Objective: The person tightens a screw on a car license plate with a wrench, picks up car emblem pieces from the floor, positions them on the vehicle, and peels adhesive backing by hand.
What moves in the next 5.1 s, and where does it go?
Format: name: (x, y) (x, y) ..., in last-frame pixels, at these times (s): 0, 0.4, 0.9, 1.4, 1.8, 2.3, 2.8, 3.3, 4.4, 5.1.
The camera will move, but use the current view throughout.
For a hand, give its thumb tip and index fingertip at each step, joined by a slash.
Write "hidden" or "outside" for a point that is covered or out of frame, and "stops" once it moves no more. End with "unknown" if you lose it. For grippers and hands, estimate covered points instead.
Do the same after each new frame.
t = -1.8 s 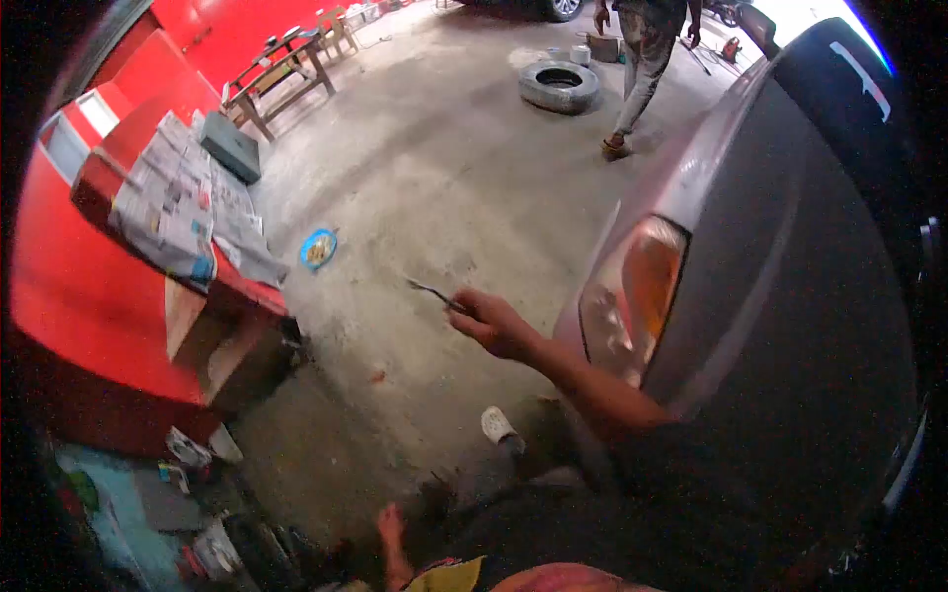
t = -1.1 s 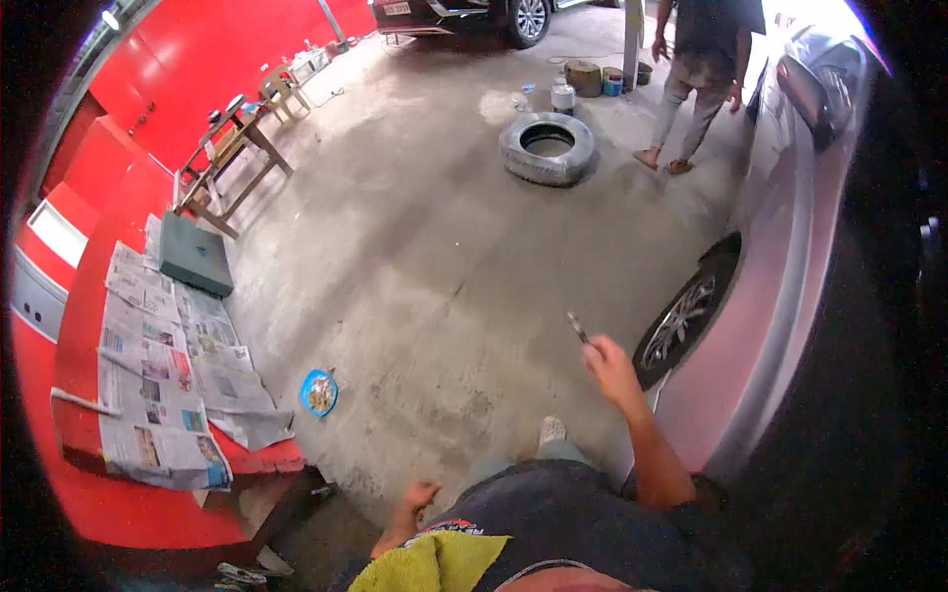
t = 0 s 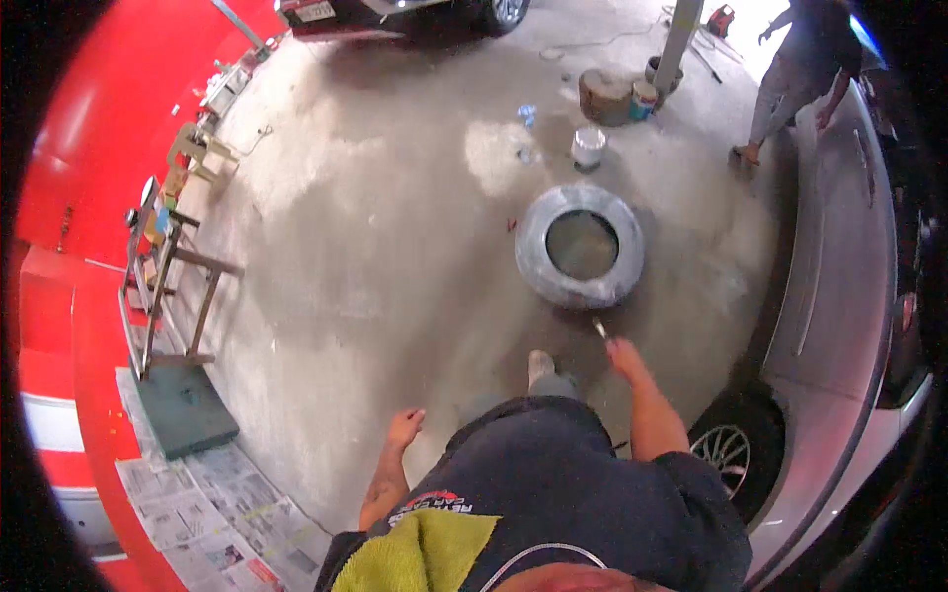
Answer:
silver metal wrench: (603, 332) (553, 111) (574, 11) outside outside outside outside outside hidden hidden
left hand: (422, 411)/(422, 414) (392, 307)/(394, 320) (416, 78)/(414, 87) (464, 51)/(460, 59) outside outside outside outside outside outside
right hand: (606, 350)/(609, 356) (559, 120)/(566, 127) (566, 224)/(570, 235) outside (594, 49)/(598, 54) outside outside outside outside outside

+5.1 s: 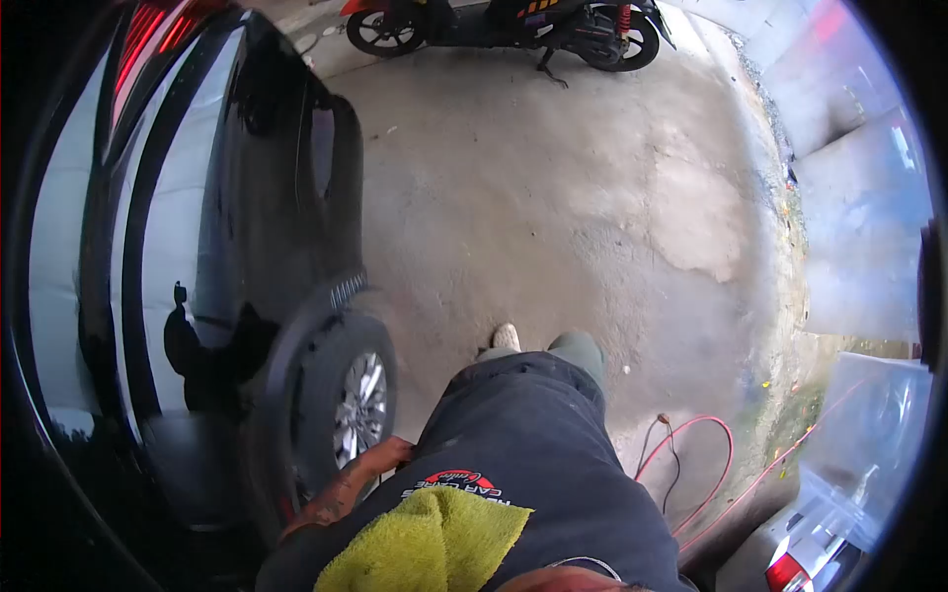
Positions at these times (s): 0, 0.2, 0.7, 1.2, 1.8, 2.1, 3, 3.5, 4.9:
silver metal wrench: hidden hidden (494, 19) (316, 22) (219, 53) (190, 67) (160, 100) (157, 104) (153, 99)
left hand: (416, 452)/(410, 454) (427, 375)/(421, 379) (446, 208)/(444, 217) (375, 120)/(376, 126) (219, 52)/(216, 61) (179, 71)/(181, 74) (169, 90)/(153, 94) stops
right hand: (631, 397)/(632, 402) (633, 362)/(632, 369) (502, 21)/(503, 23) (319, 19)/(318, 25) (223, 48)/(220, 52) (198, 62)/(197, 66) (162, 97)/(162, 102) (158, 102)/(156, 107) (152, 98)/(151, 104)

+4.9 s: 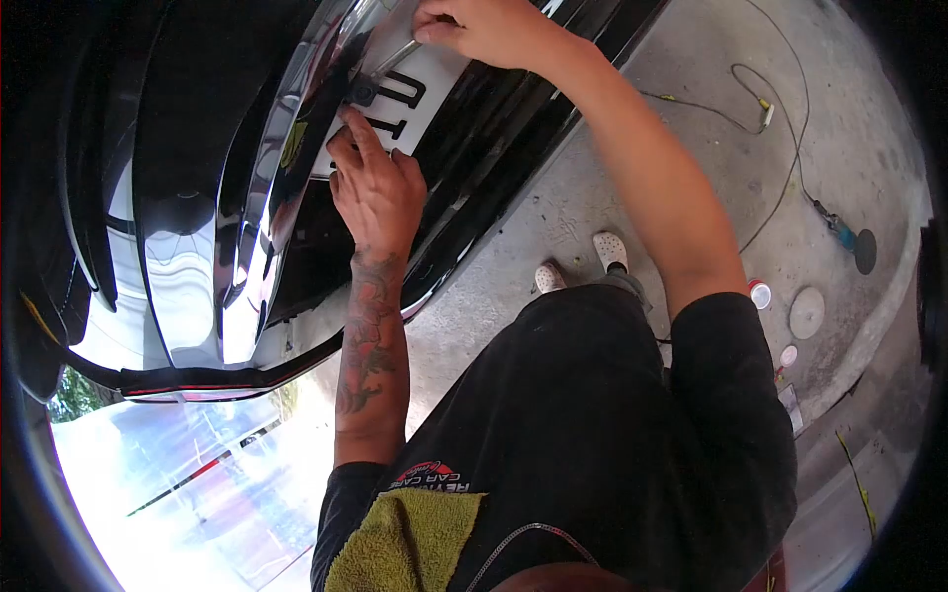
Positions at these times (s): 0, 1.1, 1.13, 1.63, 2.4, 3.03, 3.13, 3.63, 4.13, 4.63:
silver metal wrench: (396, 59) (394, 63) (395, 63) (403, 91) outside outside outside outside outside outside
left hand: (393, 157)/(345, 108) (390, 166)/(343, 112) (389, 167)/(342, 112) (380, 170)/(343, 108) (498, 25)/outside (492, 15)/outside (497, 11)/outside (476, 24)/outside (490, 33)/outside (484, 22)/outside
right hand: (426, 35)/(426, 28) (420, 37)/(428, 33) (422, 38)/(431, 36) (431, 83)/(439, 77) outside outside outside outside outside outside

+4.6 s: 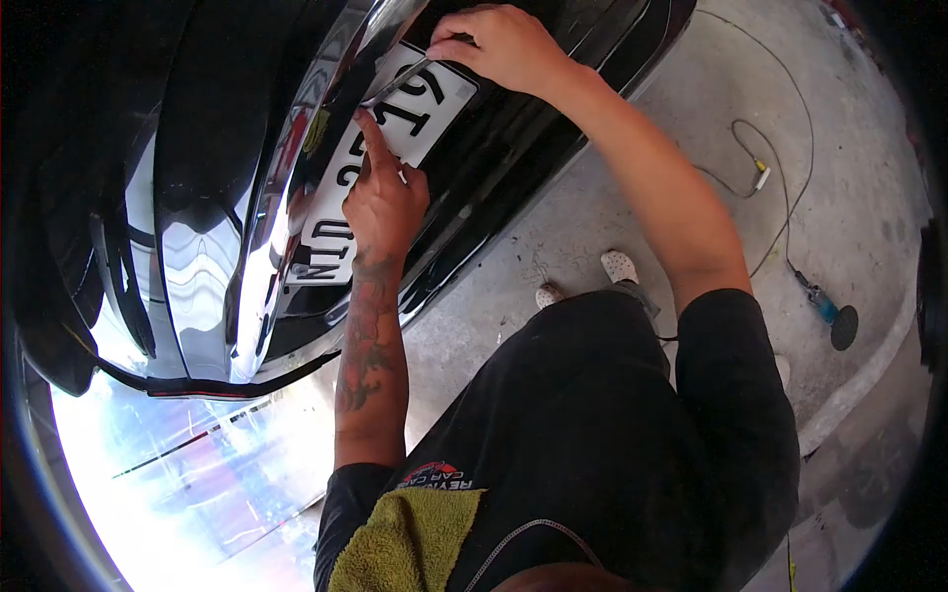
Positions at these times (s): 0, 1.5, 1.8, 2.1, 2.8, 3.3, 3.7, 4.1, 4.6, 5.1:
silver metal wrench: (403, 78) (403, 79) (401, 75) (408, 80) (403, 81) (420, 86) (628, 157) (688, 200) (676, 188) (656, 188)
left hand: (403, 171)/(355, 113) (406, 172)/(357, 117) (407, 170)/(357, 115) (405, 173)/(356, 113) (412, 175)/(356, 117) (418, 177)/(365, 127) (439, 75)/(426, 29) outside outside (335, 115)/(392, 102)
right hand: (435, 46)/(446, 42) (432, 57)/(436, 45) (427, 50)/(433, 39) (435, 59)/(440, 48) (433, 59)/(442, 47) (447, 61)/(451, 53) (664, 163)/(663, 166) (717, 215)/(712, 220) (705, 200)/(701, 207) (685, 195)/(684, 205)

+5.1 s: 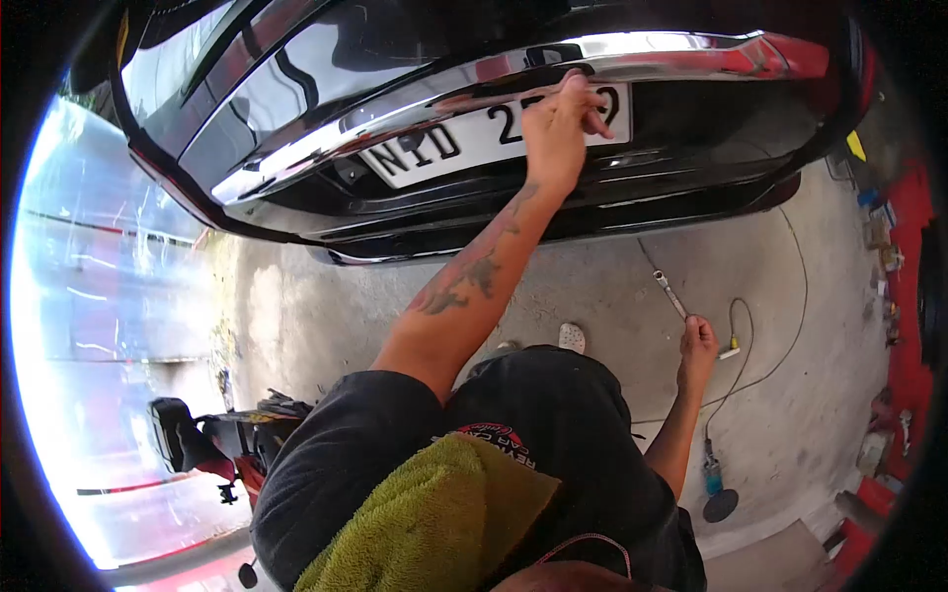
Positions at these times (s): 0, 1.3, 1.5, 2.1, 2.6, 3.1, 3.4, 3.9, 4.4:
silver metal wrench: (674, 299) (547, 312) (532, 318) (503, 323) (549, 338) (570, 340) (578, 337) stops
yellow-green microfiber towel: (427, 518) (332, 376) (298, 370) (295, 460) stops
left hand: (574, 78)/(600, 106) (300, 376)/(306, 357) (252, 395)/(252, 375) (266, 446)/(300, 430) (389, 216)/(388, 200) (395, 202)/(391, 187) stops
right hand: (691, 317)/(685, 323) (570, 319)/(571, 329) (555, 324)/(557, 335) (523, 342)/(520, 346) (545, 364)/(546, 363) (564, 365)/(564, 364) (569, 362)/(571, 360) stops

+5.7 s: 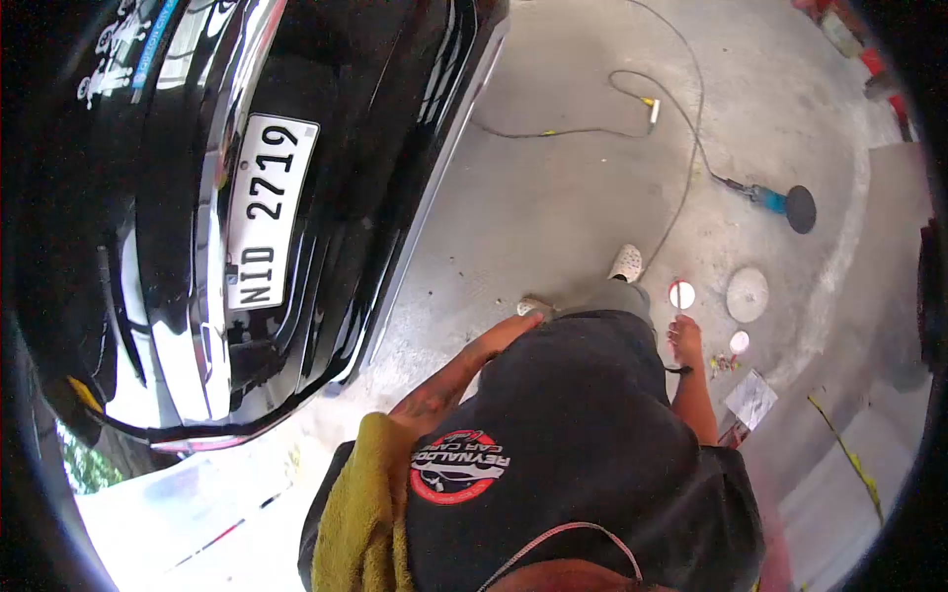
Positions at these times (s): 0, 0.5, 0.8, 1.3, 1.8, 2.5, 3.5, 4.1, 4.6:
silver metal wrench: (678, 303) (710, 310) (695, 317) (702, 296) (697, 301) (708, 288) (705, 262) (692, 272) (680, 282)
left hand: (541, 317)/(540, 335) (594, 291)/(583, 294) (542, 230)/(547, 239) (292, 227)/(302, 214) (290, 233)/(295, 225) (323, 224)/(326, 219) (517, 273)/(518, 272) (373, 232)/(381, 227) (487, 236)/(486, 231)
right hand: (678, 319)/(676, 316) (707, 318)/(704, 320) (694, 327)/(690, 332) (701, 305)/(695, 308) (698, 310)/(693, 314) (707, 297)/(704, 303) (705, 288)/(708, 282) (700, 289)/(704, 284) (679, 302)/(679, 298)

